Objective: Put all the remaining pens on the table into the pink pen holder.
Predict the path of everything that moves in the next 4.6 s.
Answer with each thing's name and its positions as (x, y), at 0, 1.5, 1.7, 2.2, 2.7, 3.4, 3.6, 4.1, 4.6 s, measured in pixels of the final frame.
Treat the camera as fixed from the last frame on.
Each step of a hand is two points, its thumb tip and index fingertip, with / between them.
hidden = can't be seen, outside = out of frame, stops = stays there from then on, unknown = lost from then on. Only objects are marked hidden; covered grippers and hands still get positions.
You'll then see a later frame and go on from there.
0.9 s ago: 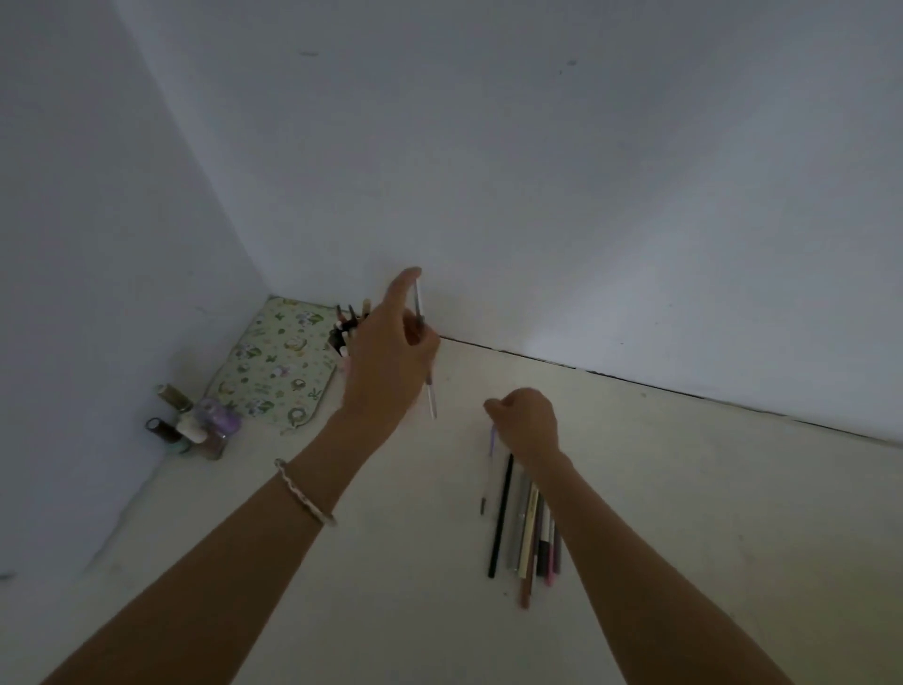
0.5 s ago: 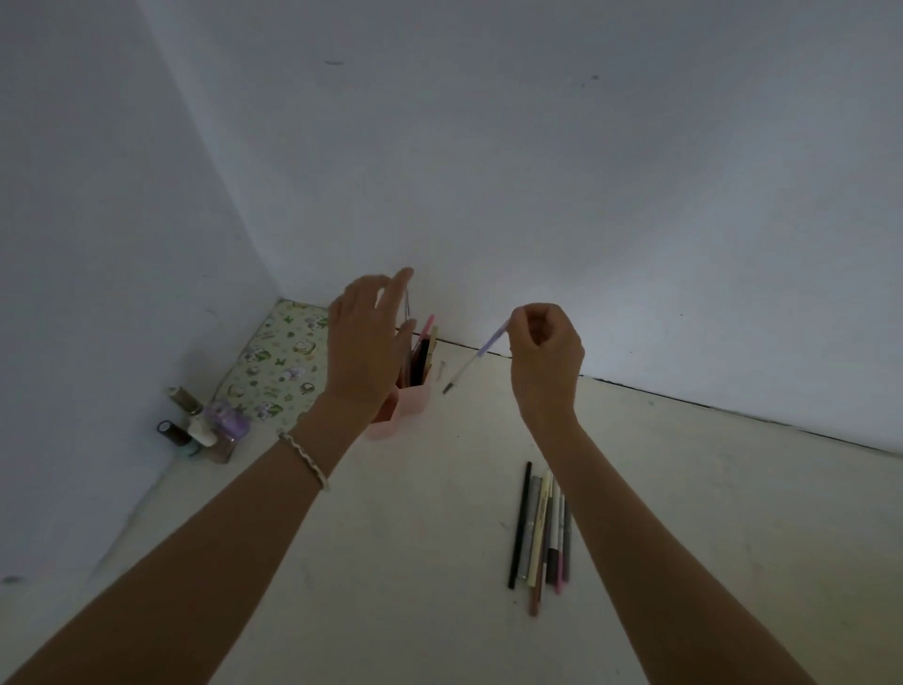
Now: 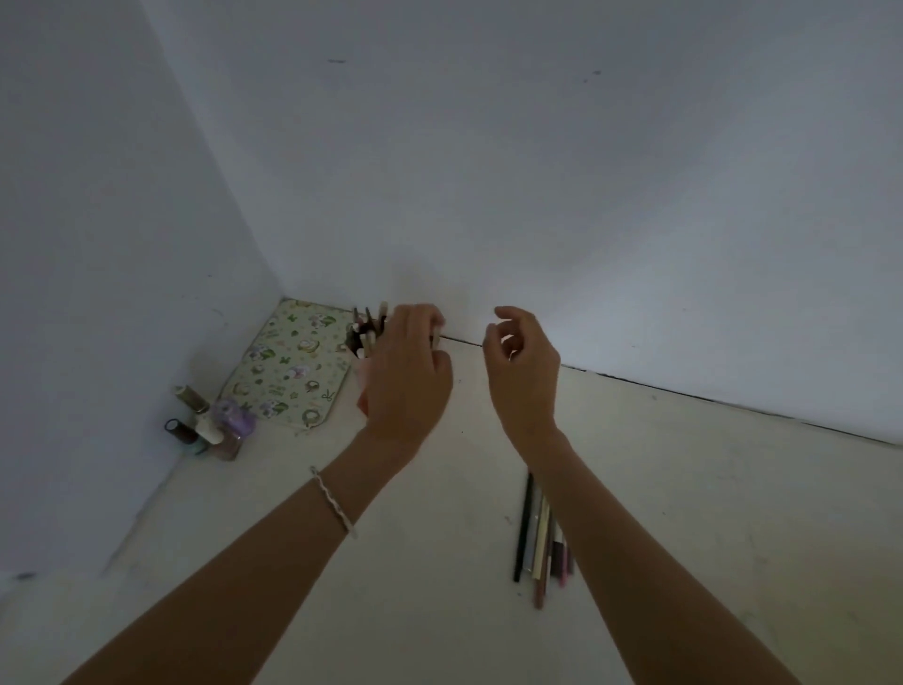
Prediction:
black pencil: (523, 527) (438, 327) (404, 298) (423, 350) (423, 350) (423, 350) (423, 350) (423, 350) hidden
dark gray pencil: (570, 559) (603, 478) (557, 403) hidden hidden hidden hidden hidden hidden
thick light gray pen: (533, 530) (533, 530) (533, 530) (533, 530) (544, 481) (561, 408) (494, 345) hidden hidden
white pen with pink ends: (564, 561) (564, 561) (564, 561) (564, 561) (564, 561) (591, 537) (606, 497) (503, 369) hidden
left hand: (426, 350)/(437, 329) (442, 299)/(424, 254) (412, 306)/(405, 259) (387, 337)/(400, 311) (537, 466)/(526, 455) (539, 366)/(536, 359) (463, 306)/(453, 279) (405, 313)/(410, 285) (369, 323)/(383, 290)
right hand: (492, 329)/(494, 311) (592, 439)/(602, 422) (552, 364)/(565, 342) (439, 343)/(439, 322) (608, 394)/(602, 368) (608, 478)/(612, 461) (613, 439)/(616, 426) (533, 336)/(540, 323) (423, 347)/(420, 339)

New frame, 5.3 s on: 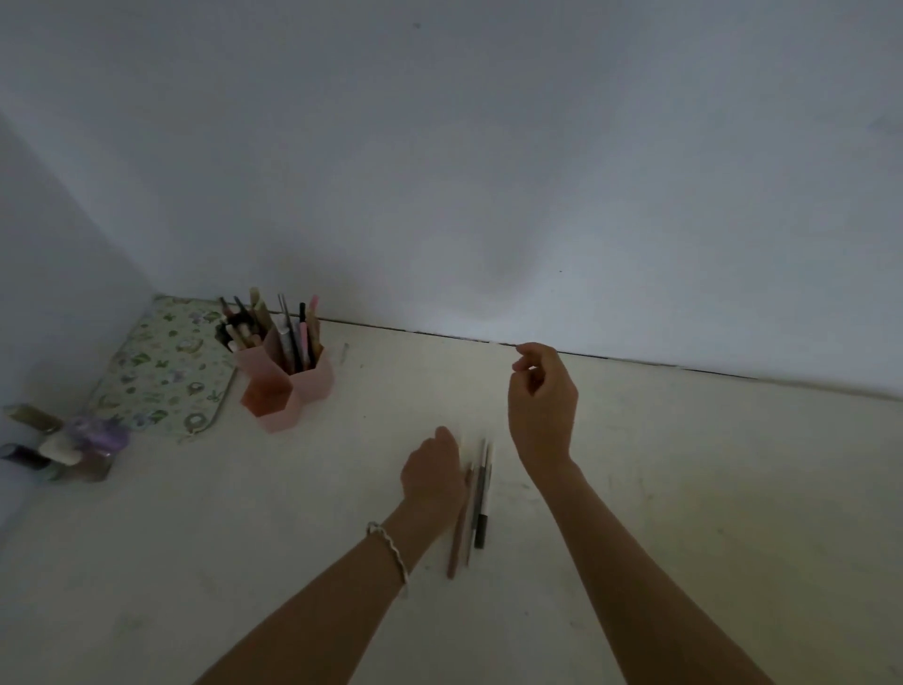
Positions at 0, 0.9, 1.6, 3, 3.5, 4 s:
white pen with black cap: (485, 496) (441, 384) hidden hidden hidden hidden
brown pencil: (460, 524) (460, 524) (460, 524) (310, 322) hidden hidden
gray pen with clear cap: (477, 499) (477, 499) (477, 499) (449, 427) (306, 332) hidden
left hand: (450, 457)/(441, 433) (279, 309)/(259, 269) (234, 320)/(247, 291) (315, 289)/(306, 259) (230, 307)/(237, 272) (262, 364)/(227, 333)
right hand: (525, 374)/(517, 350) (469, 347)/(471, 334) (302, 341)/(297, 325) (465, 381)/(470, 363) (376, 311)/(383, 292) (291, 386)/(319, 318)

